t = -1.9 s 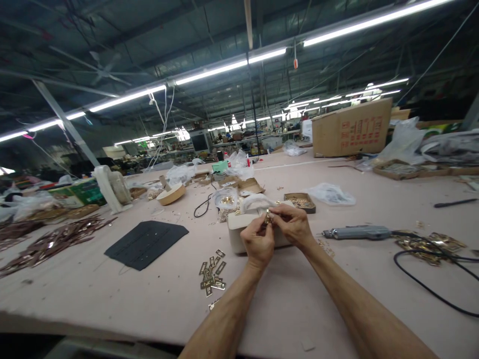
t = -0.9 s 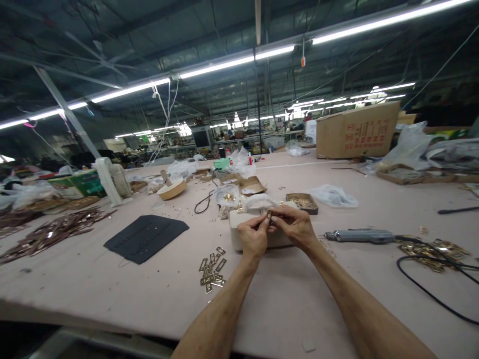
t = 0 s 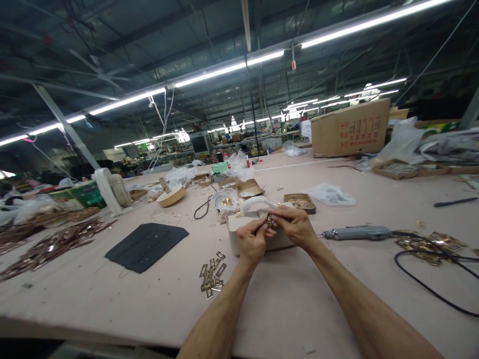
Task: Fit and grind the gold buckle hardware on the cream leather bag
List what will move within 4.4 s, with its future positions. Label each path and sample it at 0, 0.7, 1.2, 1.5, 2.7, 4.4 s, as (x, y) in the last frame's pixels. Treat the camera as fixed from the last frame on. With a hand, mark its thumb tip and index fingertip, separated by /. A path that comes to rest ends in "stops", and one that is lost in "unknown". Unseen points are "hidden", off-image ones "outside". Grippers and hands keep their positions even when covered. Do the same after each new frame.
grey corded electric screwdriver: (360, 232) (360, 232) (360, 232) (360, 232) (357, 232) (367, 222)
right hand: (273, 217)/(267, 211) (269, 218)/(269, 215) (271, 219)/(266, 215) (269, 220)/(266, 216) (339, 216)/(358, 219) (356, 210)/(362, 214)

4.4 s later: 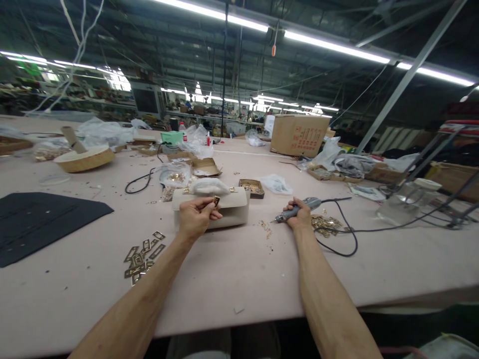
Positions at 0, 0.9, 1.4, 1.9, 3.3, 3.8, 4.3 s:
grey corded electric screwdriver: (299, 208) (298, 209) (298, 209) (297, 208) hidden (245, 175) (217, 185)
left hand: (218, 202)/(217, 200) (218, 203)/(218, 200) (218, 203)/(218, 200) (219, 203)/(218, 201) (218, 204)/(220, 205) (216, 205)/(218, 210) (214, 205)/(216, 210)

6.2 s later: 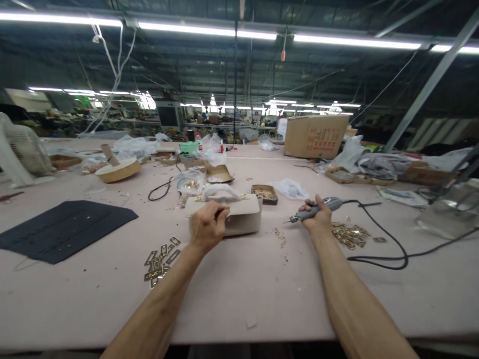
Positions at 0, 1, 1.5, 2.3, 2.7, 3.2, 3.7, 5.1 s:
cream leather handbag: (224, 215) (226, 211) (226, 211) (226, 212) (227, 212) (221, 215) (223, 222) (211, 221)
gold buckle plate: (227, 209) (220, 202) (220, 202) (220, 203) (220, 204) (218, 206) (217, 210) (216, 212)
grey corded electric screwdriver: (317, 208) (311, 213) (311, 213) (312, 213) (312, 214) (312, 208) (284, 187) (229, 206)
left hand: (226, 211)/(225, 214) (222, 201)/(221, 201) (223, 202)/(222, 202) (223, 203)/(220, 202) (222, 203)/(220, 201) (221, 205)/(220, 206) (218, 208)/(216, 213) (215, 209)/(212, 215)
right hand: (315, 196)/(314, 203) (308, 198)/(309, 205) (308, 197)/(308, 206) (309, 197)/(309, 206) (308, 198)/(309, 206) (309, 195)/(311, 202) (273, 176)/(277, 186) (194, 209)/(206, 215)

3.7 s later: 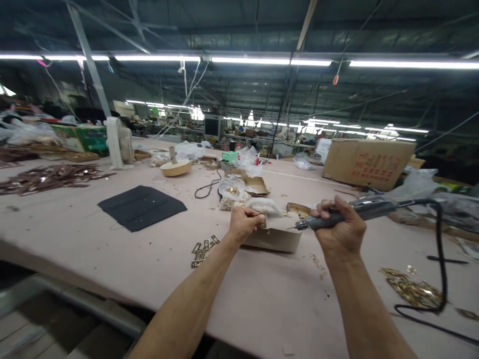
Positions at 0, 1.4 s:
cream leather handbag: (268, 231) (257, 229)
grey corded electric screwdriver: (347, 212) (294, 218)
right hand: (336, 199)/(337, 209) (260, 214)/(268, 221)

